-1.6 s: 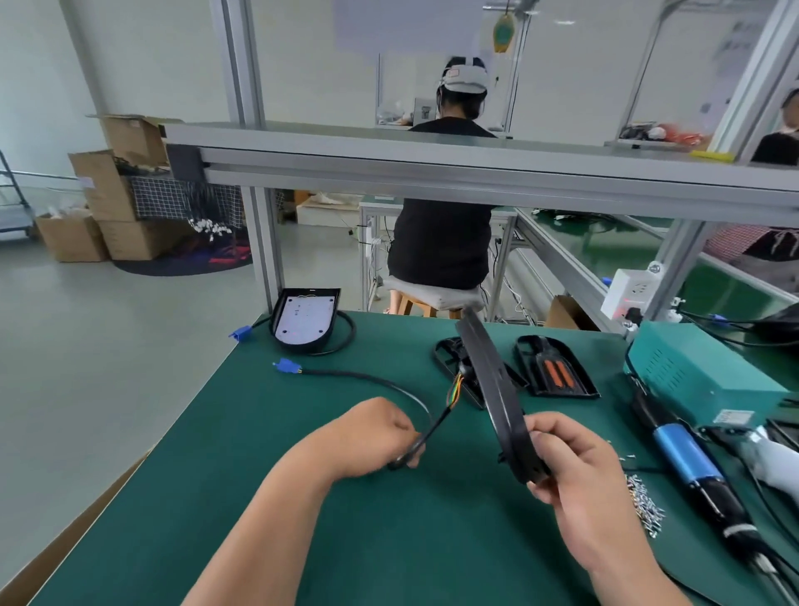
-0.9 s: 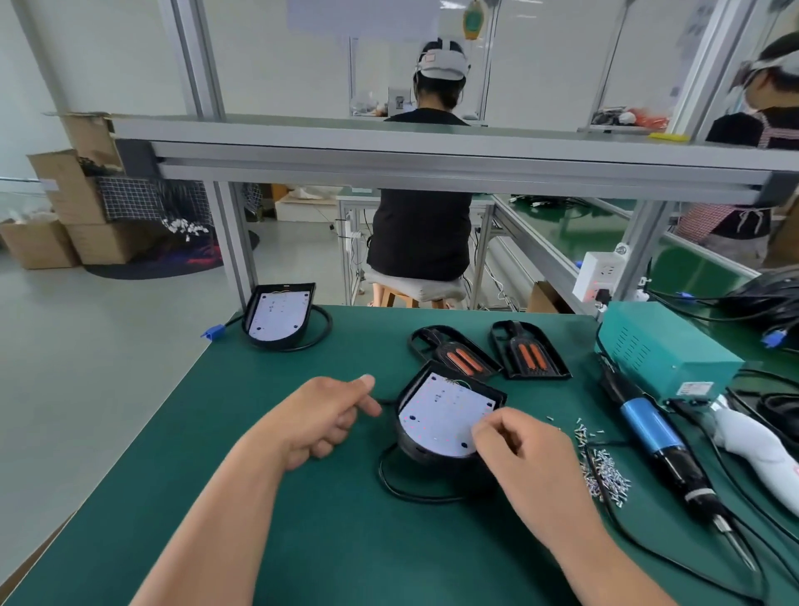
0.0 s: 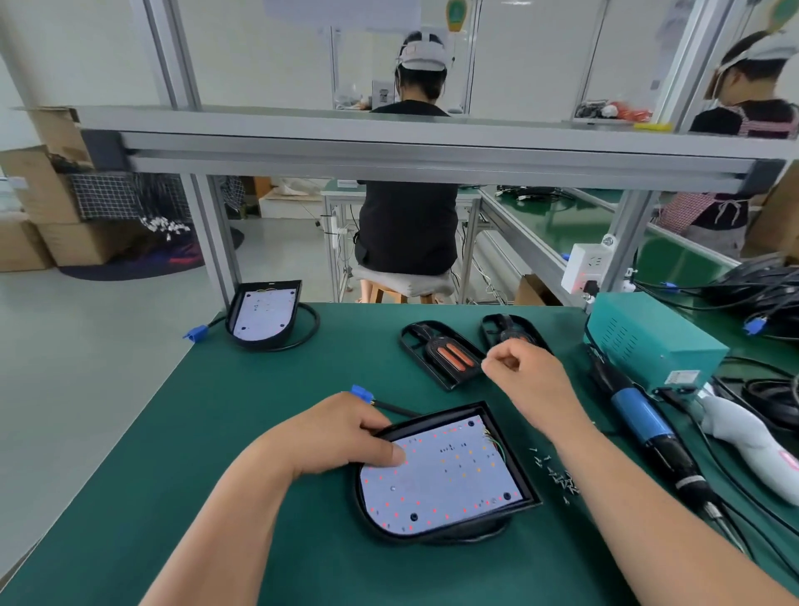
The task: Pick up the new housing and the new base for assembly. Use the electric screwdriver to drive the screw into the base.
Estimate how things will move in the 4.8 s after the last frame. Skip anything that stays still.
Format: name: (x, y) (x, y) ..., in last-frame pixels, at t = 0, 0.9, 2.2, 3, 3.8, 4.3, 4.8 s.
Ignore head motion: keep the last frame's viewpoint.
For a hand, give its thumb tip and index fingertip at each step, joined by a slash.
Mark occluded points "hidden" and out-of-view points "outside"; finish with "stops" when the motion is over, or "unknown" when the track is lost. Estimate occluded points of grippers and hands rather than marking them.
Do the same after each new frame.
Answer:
black lamp base with white LED board and cable: (439, 475) (447, 479) (459, 508) (483, 495) stops
black housing cover with orange strips: (444, 354) (471, 361) (469, 489) (493, 473) stops
blue and black electric screwdriver: (647, 422) (647, 422) (647, 422) (642, 417) (644, 390) (626, 382) (626, 362)
left hand: (402, 455)/(370, 454) (410, 417)/(390, 444) (425, 446)/(420, 451) (375, 393)/(385, 388) (379, 374)/(392, 384) (395, 386)/(403, 392) (397, 392)/(413, 398)
right hand: (485, 364)/(486, 365) (493, 390)/(482, 344) (499, 527)/(462, 471) (619, 434)/(648, 402) (646, 413)/(663, 433) (619, 371)/(596, 389) (616, 338)/(586, 354)

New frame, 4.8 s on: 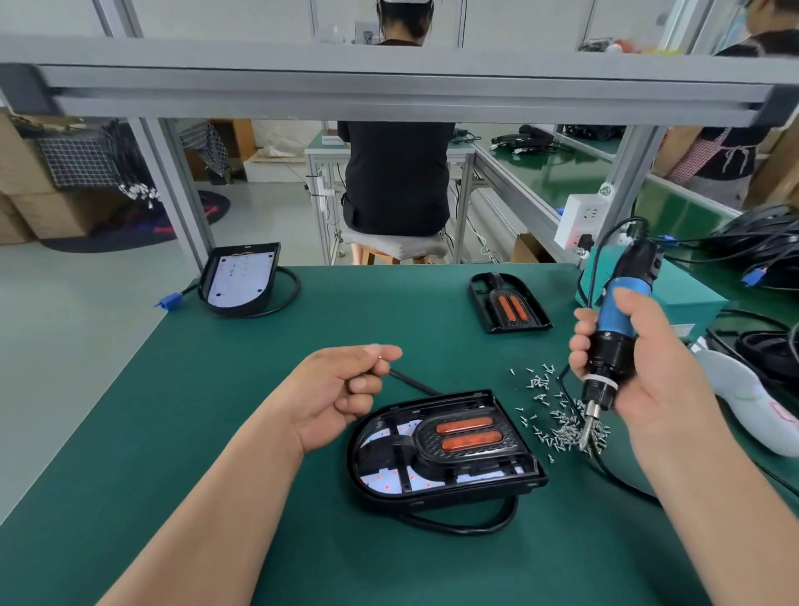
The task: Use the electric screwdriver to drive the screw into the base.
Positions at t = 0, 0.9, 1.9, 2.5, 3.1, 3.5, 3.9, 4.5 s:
blue and black electric screwdriver: (619, 317) (615, 299) (583, 309) (581, 310) (575, 306) (562, 302) (563, 322) (559, 326)
small silver screw: hidden hidden (441, 379) (441, 382) (440, 377) (430, 374) (436, 383) (430, 399)
left hand: (378, 355)/(396, 361) (387, 354)/(403, 360) (433, 386)/(441, 393) (435, 385)/(441, 395) (437, 385)/(437, 392) (422, 378)/(425, 389) (427, 387)/(429, 399) (409, 414)/(391, 434)
right hand: (609, 291)/(577, 309) (601, 256)/(600, 263) (577, 274)/(564, 276) (574, 274)/(562, 279) (585, 273)/(557, 277) (552, 281)/(552, 276) (536, 301)/(552, 294) (540, 296)/(544, 292)

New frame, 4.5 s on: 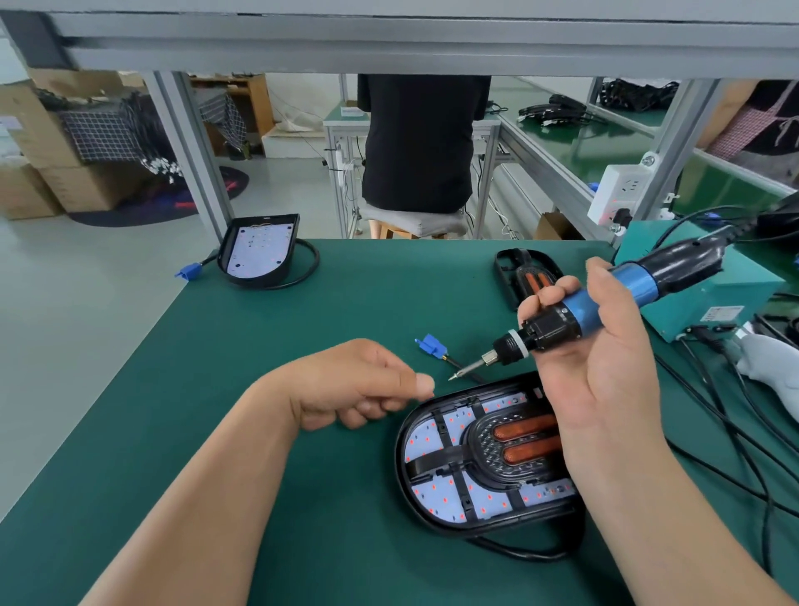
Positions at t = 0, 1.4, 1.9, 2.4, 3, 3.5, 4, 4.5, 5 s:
black lamp base with white LED board and cable: (484, 467) (476, 473) (480, 471) (476, 435) stops
blue and black electric screwdriver: (599, 302) (548, 302) (568, 296) (625, 290) (620, 295) (607, 302) (600, 303) (594, 301) (592, 303)
small silver screw: (454, 376) (443, 425) (440, 411) hidden hidden hidden hidden hidden hidden
small silver screw: hidden hidden hidden hidden hidden hidden (421, 344) (429, 352) (432, 357)
left hand: (432, 391)/(412, 410) (432, 413)/(397, 416) (431, 411)/(406, 418) (404, 355)/(421, 362) (408, 341)/(431, 344) (412, 345)/(425, 343) (416, 355)/(425, 343) (421, 365)/(430, 352) (422, 369)/(431, 356)
right hand: (579, 270)/(583, 266) (493, 309)/(501, 274) (520, 298)/(523, 252) (594, 265)/(596, 242) (592, 270)/(597, 249) (583, 275)/(592, 256) (570, 278)/(590, 259) (569, 275)/(586, 260) (563, 276)/(581, 262)

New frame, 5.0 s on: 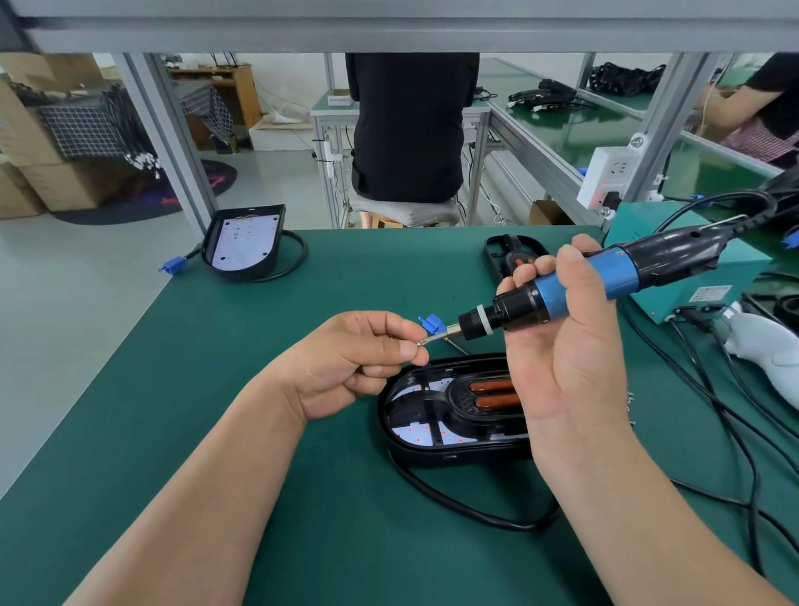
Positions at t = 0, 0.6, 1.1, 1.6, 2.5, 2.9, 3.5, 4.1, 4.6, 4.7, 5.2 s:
black lamp base with white LED board and cable: (462, 420) (462, 420) (462, 420) (461, 423) (460, 429) (462, 436) (471, 426) stops
blue and black electric screwdriver: (579, 284) (578, 282) (591, 283) (579, 276) (537, 287) (522, 301) (621, 272) (619, 278) stops
handful of small silver screws: hidden hidden hidden hidden hidden hidden (371, 343) (368, 336) (366, 330) (369, 329) (352, 356)
small silver screw: (419, 344) (422, 349) (425, 349) (451, 425) (439, 448) (433, 457) hidden hidden hidden hidden hidden
left hand: (410, 356)/(419, 343) (413, 361)/(415, 346) (410, 342)/(412, 349) (413, 384)/(412, 381) (404, 381)/(412, 382) (407, 381)/(413, 382) (382, 334)/(401, 333) (375, 321)/(385, 309) (384, 302)/(394, 311) (384, 304)/(397, 311) (396, 322)/(409, 317)
right hand: (549, 257)/(568, 243) (567, 247)/(562, 253) (583, 248)/(574, 249) (543, 261)/(534, 248) (486, 295)/(479, 267) (473, 323)/(465, 282) (591, 247)/(585, 227) (589, 251)/(590, 237) stops

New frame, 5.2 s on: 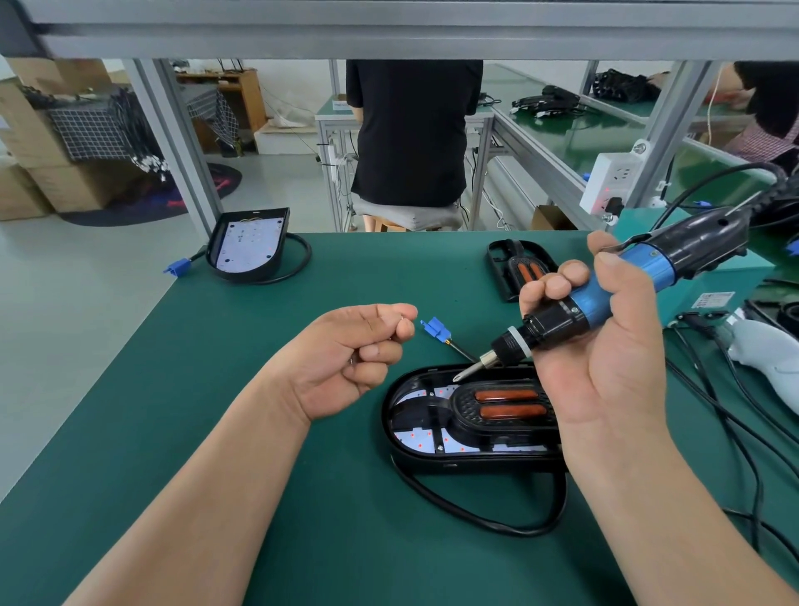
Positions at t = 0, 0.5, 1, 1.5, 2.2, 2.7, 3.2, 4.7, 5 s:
black lamp base with white LED board and cable: (472, 430) (472, 430) (472, 430) (472, 430) (472, 430) (480, 424) (486, 427) (498, 417) (501, 414)
blue and black electric screwdriver: (617, 285) (629, 281) (620, 277) (607, 271) (644, 281) (701, 286) (696, 283) (670, 270) (653, 264)
small silver screw: hidden (436, 352) (444, 354) (444, 351) (472, 326) (532, 346) (529, 369) (532, 377) (532, 376)
left hand: (398, 325)/(412, 320) (428, 361)/(441, 354) (439, 365)/(437, 367) (432, 358)/(434, 359) (403, 344)/(416, 353) (440, 374)/(423, 389) (433, 372)/(425, 378) (437, 365)/(423, 379) (438, 365)/(425, 378)
right hand: (586, 259)/(589, 243) (600, 250)/(608, 242) (591, 251)/(598, 239) (591, 245)/(593, 240) (635, 249)/(621, 258) (684, 253)/(676, 260) (670, 260)/(672, 251) (611, 268)/(638, 244) (594, 270)/(616, 237)

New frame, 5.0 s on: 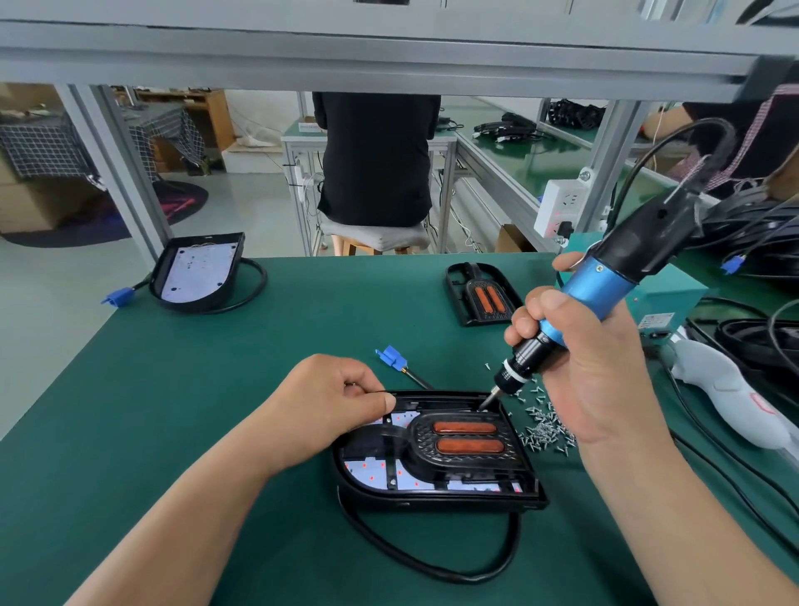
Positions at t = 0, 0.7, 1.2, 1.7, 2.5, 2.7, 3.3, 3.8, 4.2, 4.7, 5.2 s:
blue and black electric screwdriver: (589, 295) (628, 311) (605, 313) (606, 314) (579, 322) (577, 320) (574, 327) (576, 319) (570, 321) (573, 330) (605, 324)
small silver screw: hidden hidden hidden hidden hidden (391, 373) (412, 375) (412, 376) (409, 374) (412, 368) (431, 367)
left hand: (391, 398)/(377, 412) (350, 355)/(368, 355) (390, 379)/(408, 378) (393, 390)/(403, 383) (381, 368)/(379, 388) (382, 371)/(384, 386) (403, 380)/(408, 391) (405, 380)/(403, 392) (404, 379)/(401, 393) (407, 375)/(405, 388) (399, 382)/(388, 412)
right hand: (535, 301)/(555, 267) (598, 289)/(607, 273) (576, 294)/(579, 273) (580, 290)/(578, 272) (564, 290)/(562, 290) (562, 287)/(561, 290) (565, 294)/(564, 296) (565, 290)/(567, 286) (561, 299)/(563, 283) (572, 298)/(555, 292) (613, 287)/(585, 290)

